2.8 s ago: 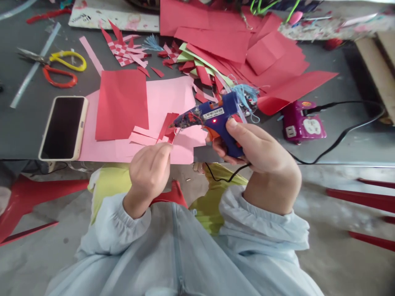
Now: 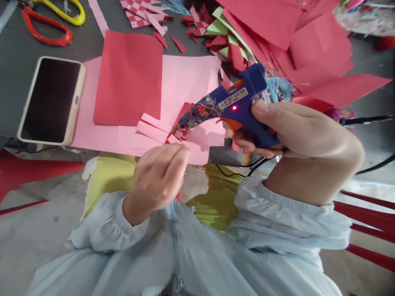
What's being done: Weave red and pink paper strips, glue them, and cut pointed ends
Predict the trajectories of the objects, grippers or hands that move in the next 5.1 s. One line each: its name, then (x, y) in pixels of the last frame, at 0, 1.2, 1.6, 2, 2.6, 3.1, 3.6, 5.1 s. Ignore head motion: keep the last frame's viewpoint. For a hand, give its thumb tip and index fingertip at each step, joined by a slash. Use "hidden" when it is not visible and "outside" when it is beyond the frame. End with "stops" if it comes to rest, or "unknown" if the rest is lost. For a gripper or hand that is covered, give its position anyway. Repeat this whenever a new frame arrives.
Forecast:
blue hot glue gun: (236, 104) (248, 84) (248, 84) (246, 87) (246, 88) (247, 87) (249, 86) (370, 35)
left hand: (179, 156)/(191, 151) (160, 154)/(168, 138) (160, 154)/(166, 137) (160, 154)/(167, 137) (158, 155)/(166, 138) (155, 150)/(162, 140) (171, 150)/(169, 143) (182, 150)/(174, 148)
right hand: (246, 101)/(246, 150) (255, 82)/(243, 135) (256, 81)/(241, 127) (254, 86)/(242, 129) (257, 87)/(242, 134) (255, 87)/(233, 120) (257, 85)/(233, 126) (367, 68)/(326, 107)

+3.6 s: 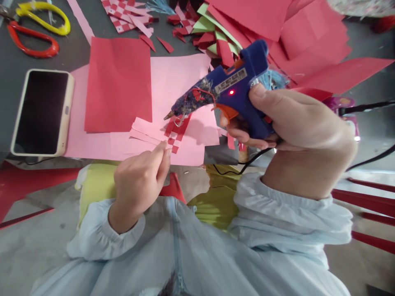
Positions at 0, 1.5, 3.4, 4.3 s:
blue hot glue gun: (234, 86) (346, 26) hidden (271, 120)
red and pink woven paper strips: (167, 135) (168, 133) (136, 138) (182, 83)
left hand: (165, 154)/(164, 147) (177, 152)/(168, 151) (121, 161)/(114, 159) (157, 85)/(141, 66)
right hand: (244, 83)/(226, 125) (359, 57)/(318, 100) (222, 125)/(220, 144) (157, 121)/(176, 125)

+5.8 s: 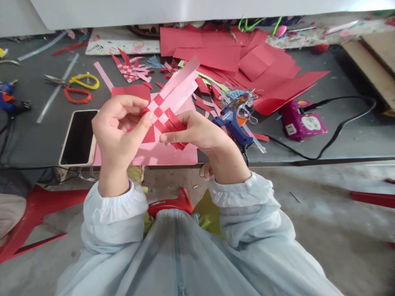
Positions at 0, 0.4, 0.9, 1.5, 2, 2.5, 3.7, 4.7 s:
left hand: (155, 115)/(149, 106) (156, 115)/(146, 107) (150, 112)/(139, 105) (155, 116)/(146, 108) (162, 122)/(155, 113) (153, 113)/(142, 106) (153, 113)/(138, 107) (158, 117)/(148, 108)
right hand: (156, 146)/(164, 141) (162, 136)/(171, 138) (167, 141)/(171, 138) (165, 138)/(168, 134) (164, 117)/(164, 121) (165, 130)/(169, 126) (164, 132)/(175, 133) (157, 139)/(167, 140)

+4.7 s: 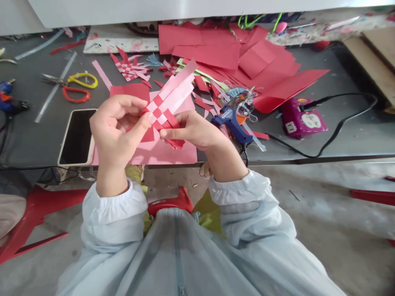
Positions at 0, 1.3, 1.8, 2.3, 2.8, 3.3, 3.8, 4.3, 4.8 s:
red and pink woven paper strips: (166, 107) (165, 106) (154, 103) (138, 94) (142, 96) (155, 105) (163, 108) (162, 110) (156, 106)
left hand: (157, 116)/(146, 107) (157, 114)/(146, 106) (146, 112)/(131, 103) (131, 108)/(112, 98) (131, 109)/(116, 99) (144, 114)/(130, 103) (156, 117)/(145, 108) (149, 116)/(139, 104) (145, 115)/(132, 103)
right hand: (156, 139)/(166, 139) (157, 143)/(159, 142) (162, 153)/(167, 149) (168, 159)/(169, 159) (177, 179)/(175, 180) (169, 118)/(179, 126) (158, 110)/(167, 121) (173, 102)/(181, 116) (183, 124)/(190, 123)

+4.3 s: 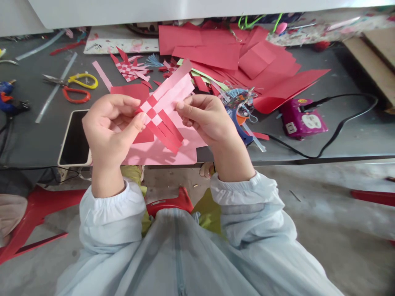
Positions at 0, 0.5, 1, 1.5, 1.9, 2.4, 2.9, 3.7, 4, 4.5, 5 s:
red and pink woven paper strips: (162, 111) (156, 106) (151, 104) (159, 110) (169, 110) stops
left hand: (149, 116)/(139, 105) (145, 115)/(132, 104) (141, 114)/(128, 104) (150, 116)/(136, 105) (159, 118)/(150, 109) (154, 115)/(144, 108) (159, 118)/(149, 109) (160, 119)/(150, 110) (159, 117)/(147, 109) stops
right hand: (172, 103)/(181, 116) (183, 124)/(190, 124) (222, 186)/(222, 178) (170, 127)/(167, 120) (158, 108)/(159, 116) (174, 96)/(185, 115) (164, 114)/(167, 119) (168, 115)/(167, 113) (174, 100)/(181, 115) (168, 117)/(175, 113) (194, 84)/(195, 108)

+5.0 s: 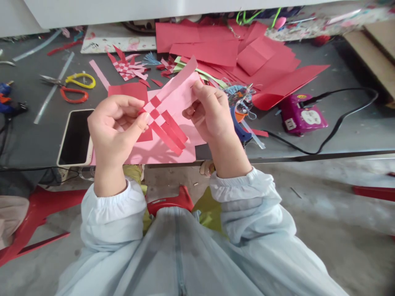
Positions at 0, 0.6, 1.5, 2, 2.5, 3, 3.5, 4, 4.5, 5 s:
red and pink woven paper strips: (164, 109) (167, 110) (169, 111) (164, 108) (170, 110) (172, 103) (167, 106) (165, 105) (168, 109) (175, 115)
left hand: (155, 115)/(143, 108) (160, 116)/(145, 110) (159, 118)/(150, 110) (155, 114)/(144, 107) (158, 112)/(148, 103) (168, 112)/(162, 121) (167, 113)/(160, 119) (164, 111)/(156, 122) (167, 116)/(161, 122) (167, 114)/(163, 110)
right hand: (190, 82)/(192, 106) (175, 99)/(184, 112) (175, 100)/(185, 112) (221, 63)/(216, 91) (178, 102)/(184, 121) (178, 95)/(185, 112) (176, 96)/(184, 111) (185, 87)/(193, 105) (170, 105)/(177, 116) (164, 116)/(183, 122)

